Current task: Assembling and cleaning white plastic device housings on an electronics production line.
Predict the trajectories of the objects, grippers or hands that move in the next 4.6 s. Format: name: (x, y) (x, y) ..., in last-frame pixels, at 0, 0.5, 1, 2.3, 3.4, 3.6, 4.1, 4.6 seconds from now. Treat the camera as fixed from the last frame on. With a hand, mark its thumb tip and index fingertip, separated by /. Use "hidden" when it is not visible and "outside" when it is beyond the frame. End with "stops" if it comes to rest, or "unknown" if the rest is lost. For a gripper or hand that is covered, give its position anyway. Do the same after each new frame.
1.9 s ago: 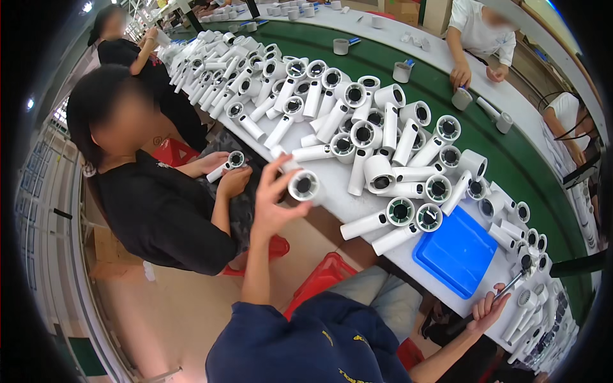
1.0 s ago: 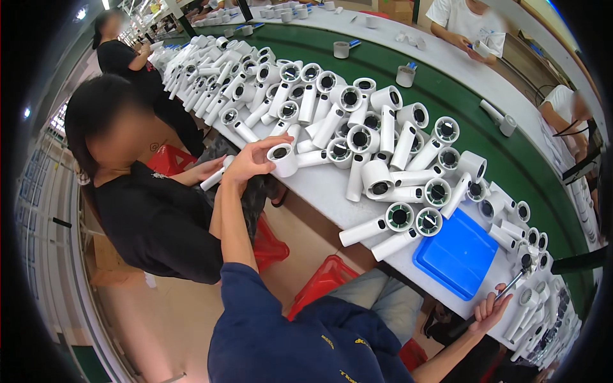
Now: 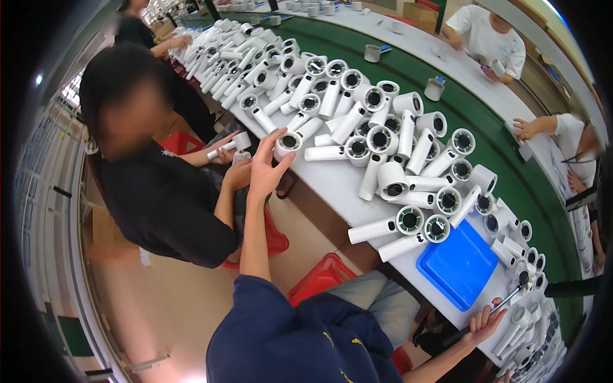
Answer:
white plastic fan housing: (390, 226) (390, 226) (390, 226) (363, 220) (341, 193) (341, 194) (348, 188) (348, 188)
left hand: (294, 156)/(287, 134) (288, 159)/(277, 138) (289, 159)/(272, 138) (342, 216)/(359, 204) (328, 193)/(353, 185) (330, 195)/(353, 183) (372, 220)/(367, 177) (383, 211)/(372, 179)

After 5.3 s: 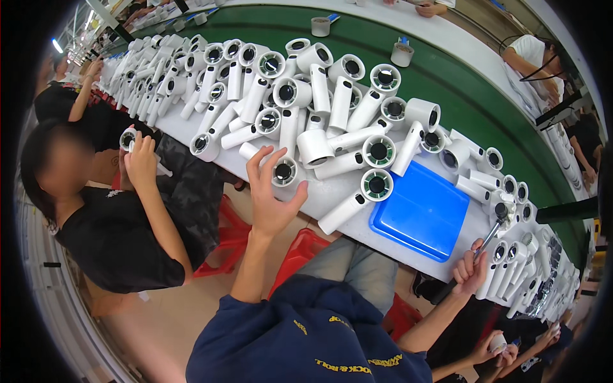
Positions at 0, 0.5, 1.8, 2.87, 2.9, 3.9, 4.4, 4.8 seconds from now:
white plastic fan housing: (360, 198) (360, 198) (353, 189) stops
left hand: (303, 185)/(286, 152) (296, 197)/(283, 172) (308, 208)/(297, 192) (299, 194)/(264, 168) (299, 194)/(263, 168) (296, 191)/(267, 167) (298, 194)/(247, 162) (245, 180)/(207, 164)

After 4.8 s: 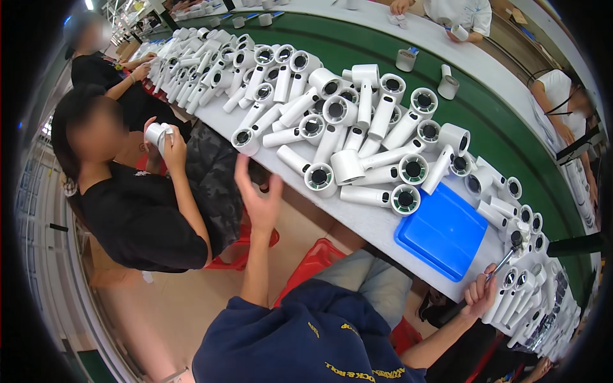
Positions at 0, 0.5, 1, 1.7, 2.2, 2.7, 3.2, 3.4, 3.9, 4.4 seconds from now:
hammer with cloth-wrapped head: (502, 262) (501, 261) (502, 266) (474, 348) (482, 343) (501, 298) (497, 285) (497, 304) (499, 298) (514, 309)
white plastic fan housing: hidden hidden hidden (502, 290) (491, 296) (463, 288) (467, 267) (479, 264) (482, 256) (486, 258)
left hand: (282, 179)/(246, 157) (250, 151)/(236, 144) (255, 166)/(234, 153) (495, 313)/(500, 302) (475, 315)/(484, 304) (444, 296)/(467, 276) (451, 276)/(467, 258) (464, 269)/(477, 254) (473, 260)/(482, 249) (475, 262)/(487, 251)
right hand: (496, 276)/(490, 274) (495, 276)/(489, 273) (492, 280)/(489, 273) (470, 354)/(456, 345) (471, 345)/(465, 334) (483, 301)/(484, 278) (486, 294)/(480, 277) (500, 310)/(482, 299) (494, 308)/(481, 320) (501, 312)/(488, 324)

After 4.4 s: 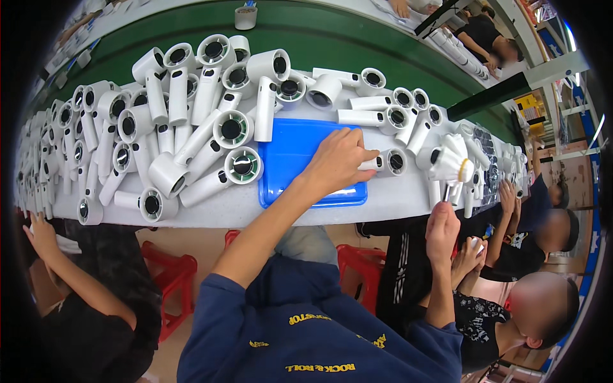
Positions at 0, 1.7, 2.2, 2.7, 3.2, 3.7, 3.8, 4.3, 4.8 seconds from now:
hammer with cloth-wrapped head: (447, 191) (422, 191) (441, 182) (446, 188) (446, 190) (424, 171) (407, 161) (398, 151) (391, 153)
white plastic fan housing: (380, 163) (380, 164) (378, 165) (382, 180) (369, 198) (354, 205) (340, 207) (127, 214) (88, 190)
left hand: (370, 172)/(377, 155) (369, 174)/(376, 156) (368, 175)/(374, 157) (364, 193)/(378, 173) (347, 202)/(359, 182) (346, 223)/(349, 187) (336, 226)/(336, 191) (137, 232)/(138, 212) (96, 198)/(85, 190)
right hand: (435, 203)/(428, 219) (425, 202)/(426, 217) (428, 195)/(424, 209) (429, 195)/(422, 181) (421, 202)/(410, 181) (405, 187)/(397, 184) (399, 178)/(387, 181) (393, 166)/(386, 170) (386, 170)/(382, 174)

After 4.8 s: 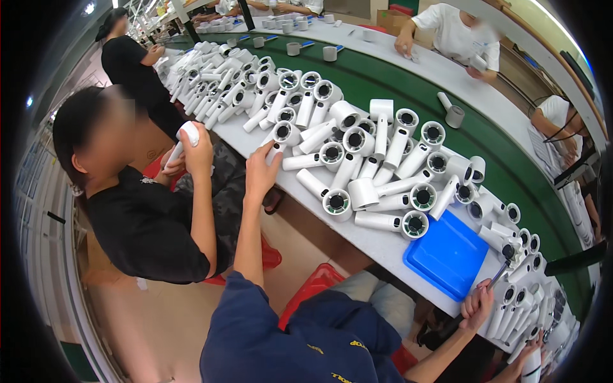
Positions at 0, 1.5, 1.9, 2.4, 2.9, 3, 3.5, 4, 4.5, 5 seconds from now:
hammer with cloth-wrapped head: (497, 276) (499, 343) (499, 319) (509, 310) (512, 311) (509, 309) (509, 309) (508, 310) (507, 312) (507, 307)
white plastic fan housing: hidden (499, 297) (479, 303) (488, 290) stops
white plastic fan housing: (483, 168) (483, 168) (483, 168) (483, 168) (499, 188) (493, 183) (572, 198) (547, 247) (523, 249) (507, 244)
left hand: (280, 154)/(274, 141) (490, 313)/(491, 297) (470, 311)/(481, 296) (483, 293)/(492, 280) (489, 178)/(489, 170) (488, 176)/(489, 169) (529, 188)/(534, 180) (482, 231)/(497, 211) (476, 250)/(484, 225) (453, 242)/(471, 215)
right hand: (487, 286)/(482, 288) (487, 343)/(481, 344) (491, 320)/(489, 308) (498, 310)/(502, 298) (499, 313)/(503, 300) (499, 312)/(503, 298) stops

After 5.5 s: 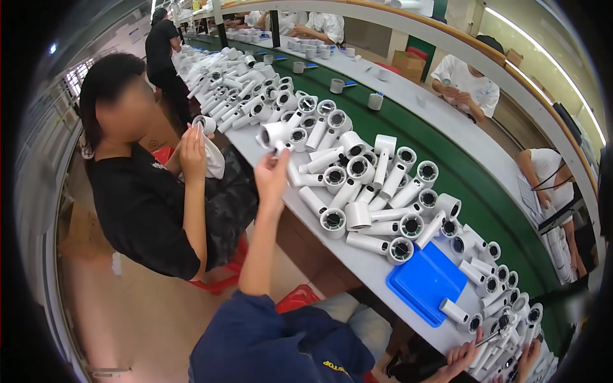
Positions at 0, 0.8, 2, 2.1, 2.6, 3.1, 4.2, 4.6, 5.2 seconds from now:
hammer with cloth-wrapped head: (487, 339) (482, 344) (493, 364) (473, 353) (491, 343) (472, 347) (482, 351) (463, 355) (462, 333)
white plastic fan housing: (463, 317) (463, 317) (461, 318) (462, 318) (461, 317) (462, 317) (448, 330) (416, 349) (278, 158)
white plastic fan housing: (279, 146) hidden (252, 137) stops
left hand: (288, 150)/(287, 153) (317, 157)/(315, 148) (450, 321)/(463, 311) (450, 320)/(464, 311) (450, 319)/(463, 310) (450, 319)/(462, 309) (433, 332)/(453, 320) (389, 345)/(415, 337) (271, 176)/(271, 163)
right hand: (475, 340)/(480, 328) (469, 344)/(474, 332) (481, 367)/(463, 376) (469, 359)/(457, 369) (486, 351)/(470, 366) (469, 355)/(461, 366) (458, 358)/(468, 332) (449, 361)/(448, 348) (448, 339)/(443, 340)

